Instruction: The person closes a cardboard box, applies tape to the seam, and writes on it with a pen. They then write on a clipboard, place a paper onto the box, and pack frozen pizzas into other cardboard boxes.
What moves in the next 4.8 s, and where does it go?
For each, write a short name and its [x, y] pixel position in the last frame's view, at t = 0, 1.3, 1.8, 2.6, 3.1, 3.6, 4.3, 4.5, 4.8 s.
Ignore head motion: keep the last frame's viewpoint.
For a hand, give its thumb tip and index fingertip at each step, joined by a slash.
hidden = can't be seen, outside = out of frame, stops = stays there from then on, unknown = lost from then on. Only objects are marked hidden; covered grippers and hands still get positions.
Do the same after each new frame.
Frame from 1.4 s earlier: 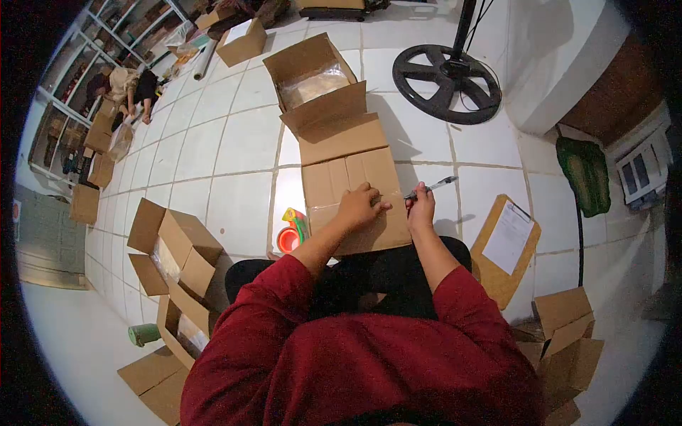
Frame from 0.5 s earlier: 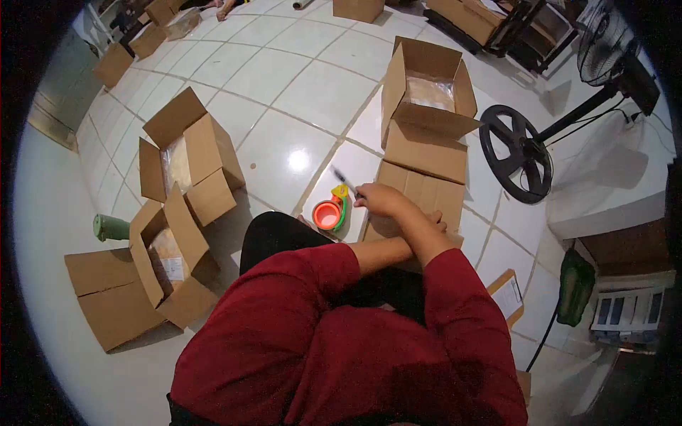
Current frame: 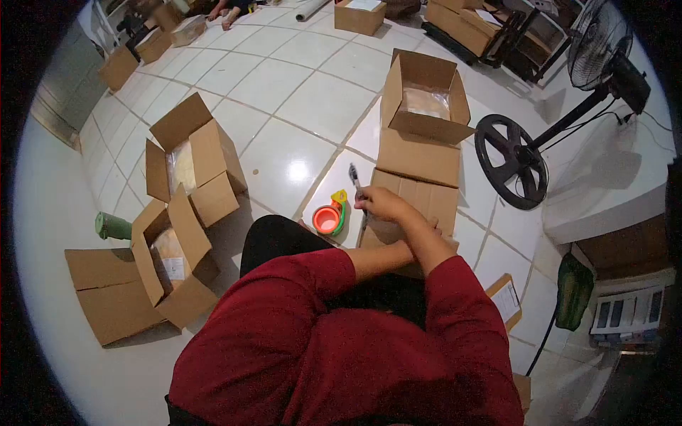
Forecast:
black pen: [357, 184] [502, 244] [467, 231] [474, 255] [447, 265] stops
brown cardboard box: [413, 204] [415, 211] [421, 211] [421, 227] [414, 231] [415, 236] [421, 226] [425, 226] [422, 218]
strip of used clear tape: hidden hidden hidden hidden hidden hidden [437, 281] [446, 277] [443, 265]
left hand: [435, 257]/[439, 243] [439, 260]/[435, 244] [439, 260]/[435, 242] [409, 316]/[429, 301] [384, 303]/[409, 297] [412, 297]/[412, 294] [422, 270]/[427, 264] [435, 274]/[447, 268] [437, 257]/[441, 256]
right hand: [355, 206]/[357, 199] [490, 242]/[487, 242] [454, 231]/[454, 230] [462, 261]/[466, 269] [433, 312]/[434, 298] [440, 308]/[446, 302] [439, 295]/[440, 294] [450, 281]/[453, 279] [467, 284]/[484, 264]

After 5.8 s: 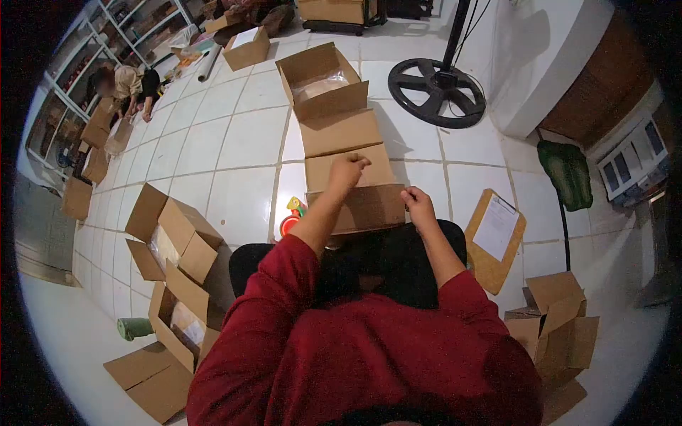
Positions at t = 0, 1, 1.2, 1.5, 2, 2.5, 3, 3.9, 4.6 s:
brown cardboard box: [352, 179] [337, 183] [345, 183] [339, 178] [339, 180] [345, 178] [382, 204] [360, 184] [349, 189]
strip of used clear tape: hidden hidden hidden [306, 198] [325, 187] [556, 200] [396, 284] hidden hidden
left hand: [367, 162]/[368, 163] [231, 199]/[240, 197] [307, 207]/[306, 202] [315, 210]/[314, 207] [315, 205]/[318, 208] [315, 208]/[314, 206] [397, 242]/[418, 244] [338, 203]/[335, 187] [352, 238]/[351, 224]
right hand: [401, 193]/[402, 194] [371, 181]/[379, 159] [313, 187]/[308, 172] [309, 201]/[310, 198] [323, 178]/[323, 175] [563, 199]/[560, 194] [403, 260]/[407, 230] [553, 354]/[553, 358] [543, 338]/[542, 341]

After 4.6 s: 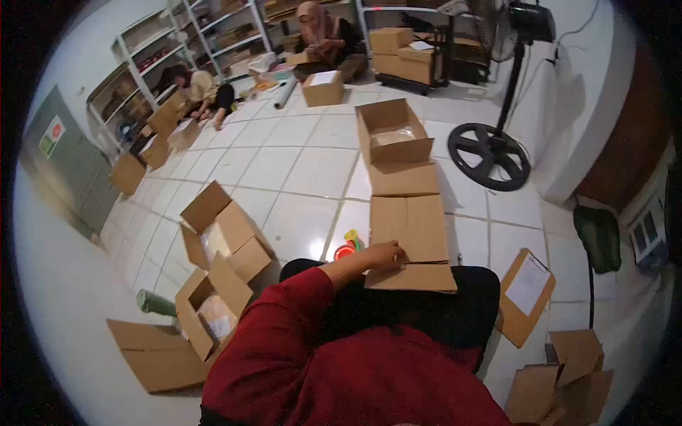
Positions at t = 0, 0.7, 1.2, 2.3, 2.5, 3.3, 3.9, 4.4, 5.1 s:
brown cardboard box: [408, 227] [409, 226] [410, 229] [414, 231] [413, 229] [393, 227] [382, 225] [397, 230] [370, 217]
crumpled used tape: hidden hidden hidden hidden hidden [486, 226] [429, 229] [438, 237] [410, 265]
left hand: [403, 270]/[404, 258] [441, 240]/[447, 222] [378, 229]/[365, 221] [360, 229]/[363, 231] [366, 229]/[367, 233] [354, 220]/[359, 224] [367, 221]/[363, 223] [361, 238]/[361, 241] [395, 241]/[397, 230]
right hand: [558, 393]/[556, 397] [571, 407]/[570, 409] [465, 228]/[470, 227] [455, 234]/[452, 240] [460, 234]/[457, 238] [499, 224]/[499, 222] [429, 215]/[431, 216] [441, 223]/[444, 225] [415, 250]/[414, 248]

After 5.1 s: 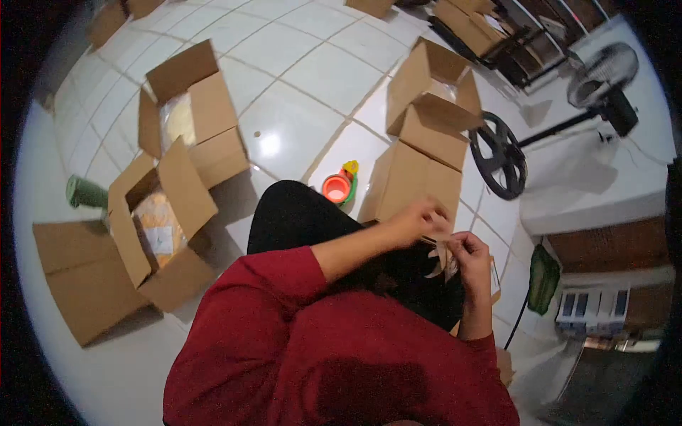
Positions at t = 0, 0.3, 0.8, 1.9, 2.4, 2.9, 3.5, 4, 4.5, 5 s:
brown cardboard box: [421, 181] [419, 193] [438, 195] [434, 194] [450, 205] [448, 208] [426, 199] [418, 195] [432, 200] [430, 199]
crumpled used tape: [443, 257] [557, 327] hidden hidden hidden hidden hidden hidden hidden hidden
left hand: [441, 225]/[445, 212] [377, 178]/[365, 187] [410, 209]/[410, 201] [453, 167]/[442, 168] [459, 230]/[465, 219] [430, 216]/[431, 206] [375, 191]/[365, 181] [365, 183]/[358, 175] [372, 187]/[368, 177] [368, 185]/[365, 174]
right hand: [453, 242]/[451, 239] [559, 326]/[560, 325] [473, 414]/[468, 415] [457, 402]/[452, 406] [463, 400]/[458, 405] [463, 399]/[458, 404] [464, 403]/[458, 408] [464, 407]/[458, 411] stops

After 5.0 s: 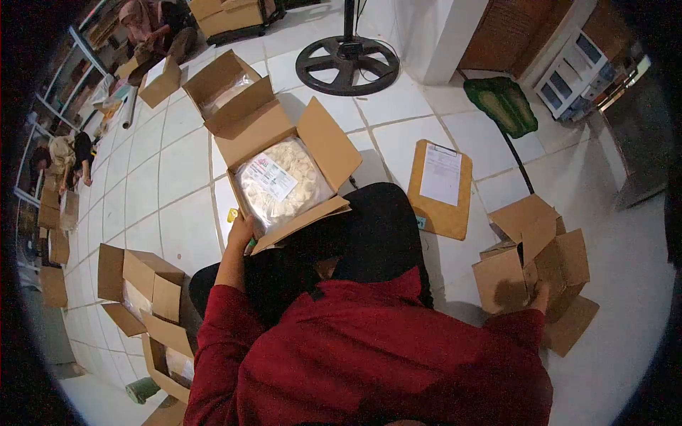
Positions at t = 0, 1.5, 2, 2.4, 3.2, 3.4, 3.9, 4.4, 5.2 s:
brown cardboard box: [281, 180] [280, 179] [282, 181] [279, 180] [279, 183] [278, 182] [218, 217] stops
wrapped frozen pizza: [279, 182] [279, 182] [279, 182] [282, 182] [284, 181] [266, 184] [172, 236] [200, 297] [223, 314]
wrapped frozen pizza: hidden hidden hidden hidden hidden hidden hidden [221, 228] [289, 180]
left hand: [249, 216]/[246, 209] [250, 215]/[242, 208] [254, 220]/[251, 216] [255, 216]/[242, 207] [256, 216]/[241, 210] [254, 214]/[239, 210] [145, 287]/[169, 254] [196, 347]/[205, 334] [201, 340]/[201, 332]
right hand: [543, 280]/[542, 287] [545, 275]/[547, 278] [379, 155]/[371, 153] [311, 178]/[315, 176] [300, 170]/[318, 165] [278, 169]/[287, 167] [203, 203]/[209, 196] [217, 263]/[215, 252] [300, 186]/[316, 178]

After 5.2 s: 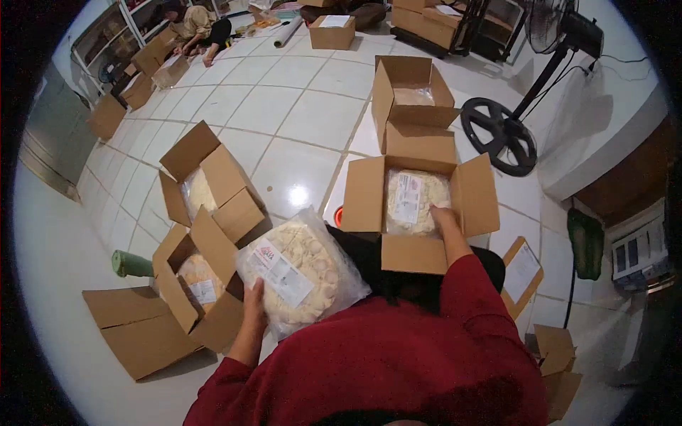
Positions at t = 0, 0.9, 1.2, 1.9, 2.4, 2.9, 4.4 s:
wrapped frozen pizza: [418, 201] [415, 205] [413, 204] [428, 177] [368, 229] [301, 276] [271, 299]
wrapped frozen pizza: hidden hidden hidden hidden hidden [413, 210] [337, 253]
left hand: [260, 281]/[258, 271] [263, 283]/[258, 271] [263, 283]/[260, 272] [264, 284]/[263, 274] [247, 284]/[268, 277] [249, 277]/[258, 270] [241, 282]/[262, 274]
right hand: [428, 214]/[441, 216] [426, 215]/[440, 221] [431, 204]/[435, 212] [465, 189]/[463, 174] [407, 221]/[398, 209] [433, 199]/[435, 205] [376, 261]/[374, 243]

